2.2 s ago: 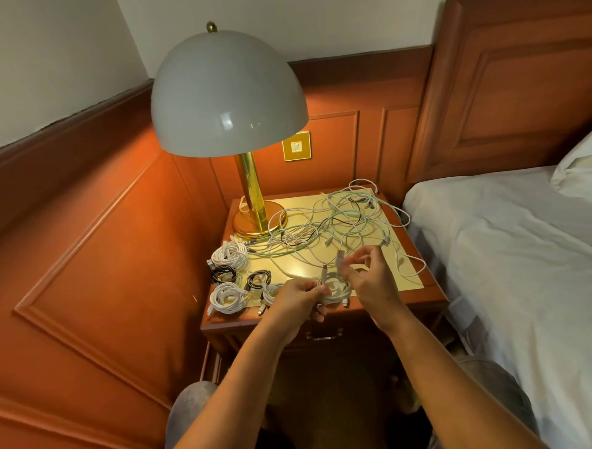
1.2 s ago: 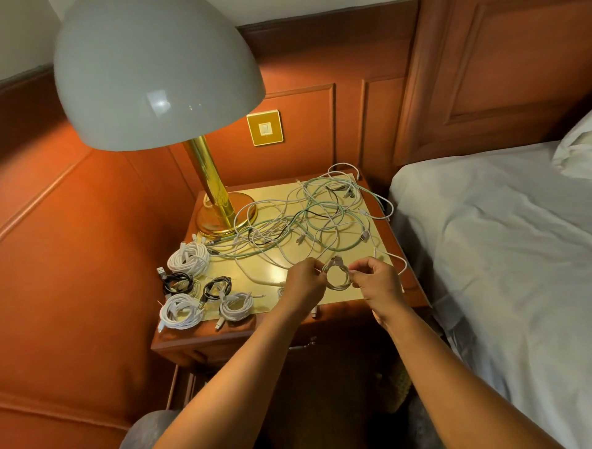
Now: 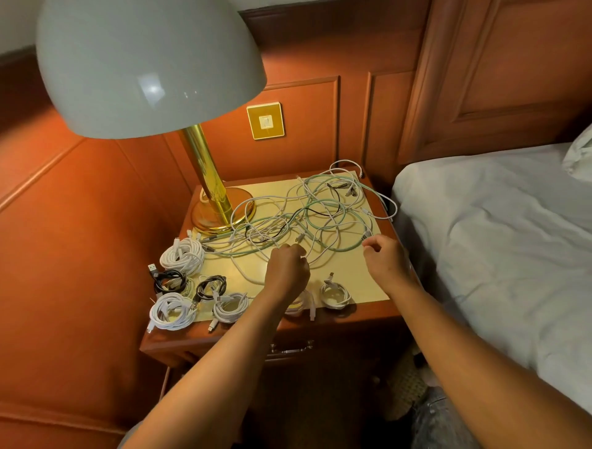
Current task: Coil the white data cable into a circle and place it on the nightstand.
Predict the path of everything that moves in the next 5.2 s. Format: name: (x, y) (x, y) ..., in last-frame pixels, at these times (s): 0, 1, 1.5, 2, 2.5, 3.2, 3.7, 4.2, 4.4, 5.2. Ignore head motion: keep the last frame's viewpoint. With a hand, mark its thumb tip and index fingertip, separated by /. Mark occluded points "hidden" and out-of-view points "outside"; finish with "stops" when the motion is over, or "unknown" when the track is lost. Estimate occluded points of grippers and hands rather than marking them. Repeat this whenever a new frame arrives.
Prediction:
white data cable: (368, 239) (365, 213) (275, 132) (273, 177) (276, 170) (294, 145) (285, 139) (280, 157) (275, 155) (273, 167)
left hand: (299, 255)/(302, 249) (282, 210)/(281, 209) (292, 196)/(315, 213) (246, 146)/(249, 142) (247, 101)/(255, 105) (271, 129)/(286, 141) (278, 135)/(291, 142) (264, 137)/(277, 128) (255, 128)/(269, 121) (269, 154)/(283, 162)
right hand: (370, 245)/(362, 244) (395, 204)/(386, 204) (335, 130)/(333, 110) (299, 196)/(289, 190) (295, 202)/(291, 217) (311, 127)/(309, 138) (295, 108)/(288, 117) (295, 183)/(290, 198) (286, 191)/(283, 215) (280, 127)/(282, 136)

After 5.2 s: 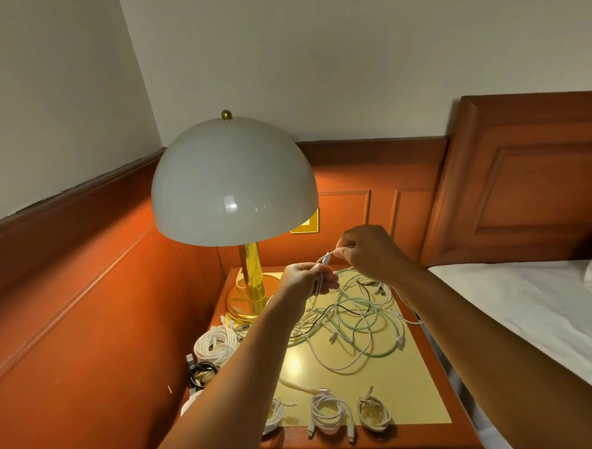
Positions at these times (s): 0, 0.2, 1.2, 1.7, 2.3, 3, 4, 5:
white data cable: (320, 274) (319, 265) (332, 300) (340, 361) (304, 339) (329, 365) (305, 349) (313, 356)
left hand: (321, 265)/(333, 274) (316, 252)/(329, 254) (333, 279)/(352, 286) (342, 338)/(361, 358) (294, 316)/(319, 317) (333, 352)/(354, 370) (297, 335)/(323, 333) (316, 332)/(332, 344)
right hand: (335, 247)/(336, 253) (339, 261)/(327, 264) (350, 319)/(340, 326) (353, 316)/(343, 327) (326, 407)/(309, 409) (333, 307)/(364, 317) (329, 406)/(316, 421) (331, 338)/(323, 348)

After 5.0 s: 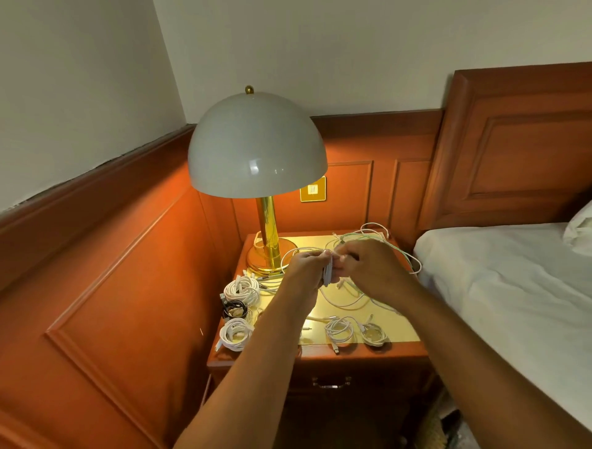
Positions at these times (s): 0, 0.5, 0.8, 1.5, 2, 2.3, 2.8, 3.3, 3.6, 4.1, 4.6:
white data cable: (327, 269) (316, 261) (316, 263) (330, 278) (331, 282) (335, 285) (335, 291) (326, 291) (329, 291) (324, 298) (328, 300)
left hand: (329, 254)/(342, 259) (311, 249)/(328, 244) (315, 245)/(332, 247) (329, 263)/(340, 261) (329, 284)/(339, 280) (330, 284)/(342, 284) (332, 293)/(347, 295) (319, 277)/(322, 302) (321, 284)/(324, 251) (312, 272)/(320, 272) (304, 266)/(310, 272)
right hand: (341, 255)/(335, 264) (328, 305)/(320, 306) (331, 291)/(331, 305) (329, 263)/(330, 261) (324, 284)/(328, 277) (331, 284)/(333, 278) (337, 287)/(339, 282) (327, 288)/(329, 290) (335, 281)/(336, 279) (328, 287)/(327, 283) (335, 287)/(334, 268)

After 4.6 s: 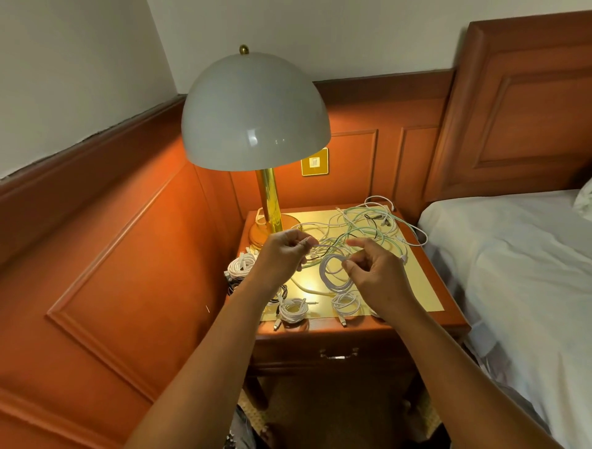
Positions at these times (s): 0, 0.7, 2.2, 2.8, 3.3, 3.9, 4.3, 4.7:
white data cable: (336, 273) (341, 280) (349, 271) (343, 279) (350, 292) (355, 292) (354, 292) (347, 293)
left hand: (310, 240)/(316, 245) (319, 250)/(323, 255) (341, 250)/(341, 257) (338, 269)/(337, 277) (339, 277)/(353, 274) (344, 276)/(356, 260) (342, 280)/(352, 265) (340, 276)/(345, 272)
right hand: (343, 260)/(342, 241) (347, 268)/(344, 260) (357, 256)/(357, 245) (353, 262)/(345, 249) (368, 245)/(360, 243) (365, 283)/(360, 273) (352, 294)/(348, 275) (356, 306)/(354, 273)

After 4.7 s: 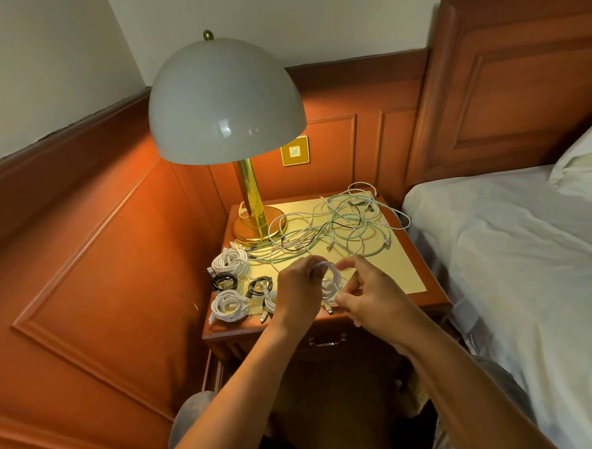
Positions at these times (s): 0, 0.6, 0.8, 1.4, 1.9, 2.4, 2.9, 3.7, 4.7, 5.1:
white data cable: (327, 280) (341, 289) (341, 295) (355, 283) (352, 289) (348, 293) (376, 295) (395, 284) stops
left hand: (320, 264)/(325, 261) (336, 282)/(338, 288) (340, 286)/(342, 293) (343, 279)/(352, 285) (342, 284)/(349, 289) (340, 286)/(343, 290) (369, 291)/(371, 294) (382, 276)/(377, 273) (344, 258)/(349, 257) (350, 247)/(349, 244)
right hand: (335, 293)/(332, 261) (365, 284)/(357, 277) (355, 296)/(350, 302) (373, 275)/(365, 266) (363, 280)/(349, 280) (352, 297)/(352, 282) (385, 293)/(387, 284) (401, 282)/(402, 278) (403, 261)/(397, 260) (393, 235)/(389, 239)

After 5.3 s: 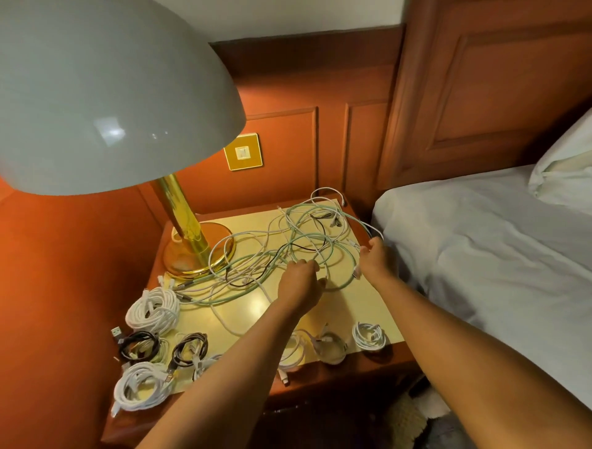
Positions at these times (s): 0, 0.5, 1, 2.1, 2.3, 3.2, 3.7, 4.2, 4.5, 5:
long white data cable: (350, 218) (348, 220) (326, 237) (312, 119) (315, 112) (296, 212) (281, 193) (275, 206) (277, 199) (283, 179)
left hand: (324, 277)/(316, 265) (318, 275)/(313, 270) (306, 248)/(319, 260) (258, 137)/(259, 134) (252, 130)/(257, 127) (280, 190)/(292, 205) (267, 191)/(283, 207) (258, 190)/(275, 174) (262, 173)/(281, 171) (273, 174)/(285, 186)
right hand: (366, 247)/(368, 246) (379, 242)/(386, 247) (342, 246)/(337, 241) (310, 90)/(307, 87) (312, 93)/(307, 96) (316, 202)/(325, 215) (289, 168)/(296, 181) (289, 239)/(291, 270) (297, 187)/(303, 201) (276, 149)/(284, 153)

